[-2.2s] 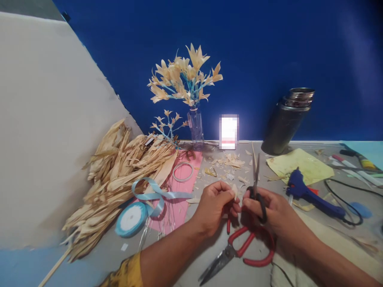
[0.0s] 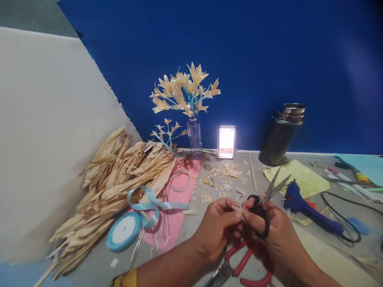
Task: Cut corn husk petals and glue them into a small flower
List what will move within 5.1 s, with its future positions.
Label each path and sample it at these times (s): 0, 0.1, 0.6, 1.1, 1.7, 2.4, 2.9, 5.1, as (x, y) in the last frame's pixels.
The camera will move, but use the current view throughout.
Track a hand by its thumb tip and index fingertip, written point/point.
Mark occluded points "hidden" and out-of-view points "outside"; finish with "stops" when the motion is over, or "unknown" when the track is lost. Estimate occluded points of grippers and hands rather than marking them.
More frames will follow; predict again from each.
black-handled scissors: (264, 203) (263, 203) (248, 204) (237, 220) (237, 221) (255, 195) (250, 204) hidden
small corn husk petal: (239, 210) (239, 210) (233, 204) (222, 194) (222, 195) (218, 186) hidden hidden
left hand: (246, 216)/(236, 213) (246, 216)/(236, 213) (238, 205)/(229, 208) (226, 204)/(221, 204) (226, 205)/(221, 205) (225, 189)/(219, 192) (243, 181)/(241, 182) unknown
right hand: (241, 211)/(246, 205) (239, 214)/(246, 205) (236, 215)/(241, 220) (235, 233)/(240, 250) (228, 235)/(247, 254) (248, 196)/(249, 220) (240, 212)/(247, 223) unknown

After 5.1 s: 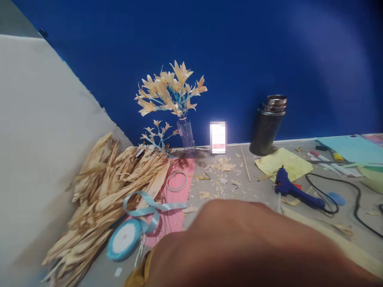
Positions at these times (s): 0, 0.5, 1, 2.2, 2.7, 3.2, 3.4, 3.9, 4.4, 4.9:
black-handled scissors: hidden (230, 237) (231, 238) (229, 244) (234, 221) (238, 199) (240, 196) (238, 209) (232, 201) (232, 201)
wide corn husk strip: (219, 215) (219, 215) (219, 215) (198, 183) (210, 206) (211, 208) (229, 197) (220, 196) (231, 206) (236, 213)

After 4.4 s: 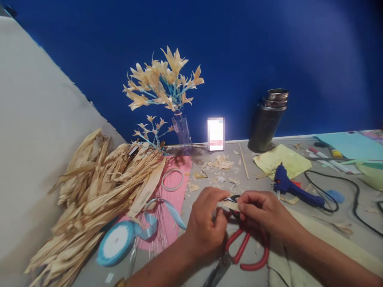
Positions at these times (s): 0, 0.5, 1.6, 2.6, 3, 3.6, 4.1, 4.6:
wide corn husk strip: (229, 206) (234, 213) (234, 209) (230, 207) (235, 204) (240, 219) (241, 214) (239, 220)
left hand: (221, 209)/(231, 200) (231, 215)/(232, 227) (227, 214)/(229, 226) (218, 205)/(217, 214) (234, 207)/(229, 212) (239, 226)/(231, 226) (245, 220)/(233, 221) (244, 225)/(235, 226)
right hand: (236, 206)/(240, 216) (239, 216)/(237, 223) (241, 208)/(236, 211) (240, 202)/(240, 211) (243, 202)/(234, 195) (243, 215)/(247, 222) (237, 222)/(242, 216) (241, 213)/(241, 213)

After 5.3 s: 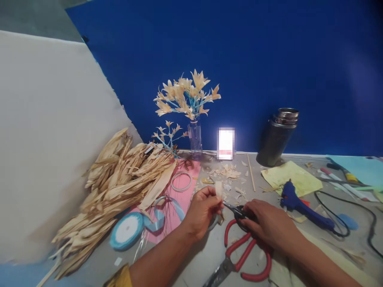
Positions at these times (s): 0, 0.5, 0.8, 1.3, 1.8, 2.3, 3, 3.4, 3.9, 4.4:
black-handled scissors: (238, 211) (238, 200) (238, 211) (237, 213) (237, 213) (237, 214) (236, 214) (251, 198) (243, 209) (240, 219)
wide corn husk strip: (219, 191) (215, 187) (220, 192) (221, 193) (220, 192) (220, 193) (220, 194) (238, 221) (226, 203) (219, 201)
left hand: (224, 198)/(220, 198) (224, 196)/(218, 199) (227, 202)/(224, 201) (227, 202)/(224, 202) (228, 202)/(224, 202) (226, 202)/(223, 202) (229, 204)/(224, 205) (234, 229)/(233, 231) (221, 201)/(216, 204) (212, 198)/(209, 200)
right hand: (245, 219)/(247, 219) (241, 216)/(238, 223) (241, 222)/(243, 235) (239, 223)/(244, 238) (236, 226)/(243, 238) (237, 227)/(242, 237) (234, 222)/(243, 239) (243, 214)/(239, 213) (246, 221)/(244, 234) (250, 235)/(247, 248)

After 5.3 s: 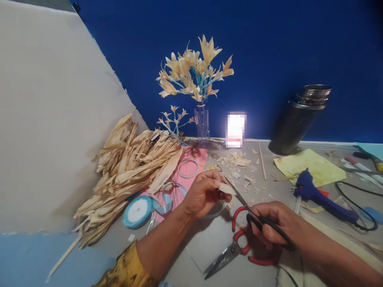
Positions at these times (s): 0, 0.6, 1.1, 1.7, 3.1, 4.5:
black-handled scissors: (251, 212) (251, 214) (250, 214) (252, 195) (268, 187) (246, 205)
wide corn husk strip: (227, 189) (226, 189) (224, 189) (229, 178) (249, 205) (227, 182)
left hand: (222, 186)/(218, 187) (221, 185)/(217, 187) (221, 185)/(217, 187) (229, 181)/(223, 180) (249, 206)/(242, 206) (227, 183)/(220, 183)
right hand: (260, 234)/(253, 237) (256, 234)/(254, 238) (254, 238)/(261, 241) (254, 208)/(256, 220) (254, 197)/(254, 199) (240, 212)/(247, 228)

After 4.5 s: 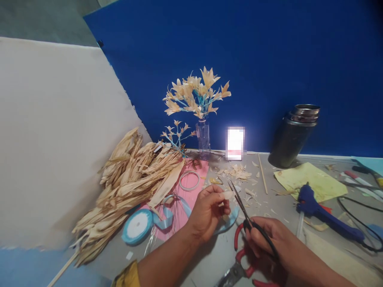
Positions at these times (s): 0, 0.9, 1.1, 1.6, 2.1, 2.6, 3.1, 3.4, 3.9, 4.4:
black-handled scissors: (248, 220) (248, 224) (247, 223) (246, 225) (246, 226) (246, 223) (246, 224) (246, 224) (247, 225) (270, 210)
wide corn husk strip: (228, 195) (228, 198) (226, 197) (224, 197) (225, 199) (226, 195) (226, 196) (225, 199) (227, 200) (250, 220)
left hand: (228, 197)/(222, 196) (230, 198)/(227, 199) (230, 198)/(225, 197) (228, 199)/(222, 198) (229, 201)/(223, 201) (230, 196)/(221, 197) (230, 197)/(223, 198) (228, 200)/(223, 199) (229, 200)/(223, 200) (248, 214)/(243, 218)
right hand: (242, 228)/(250, 246) (241, 236)/(253, 249) (243, 238)/(250, 251) (238, 242)/(248, 254) (238, 242)/(248, 255) (238, 233)/(244, 251) (238, 232)/(246, 251) unknown

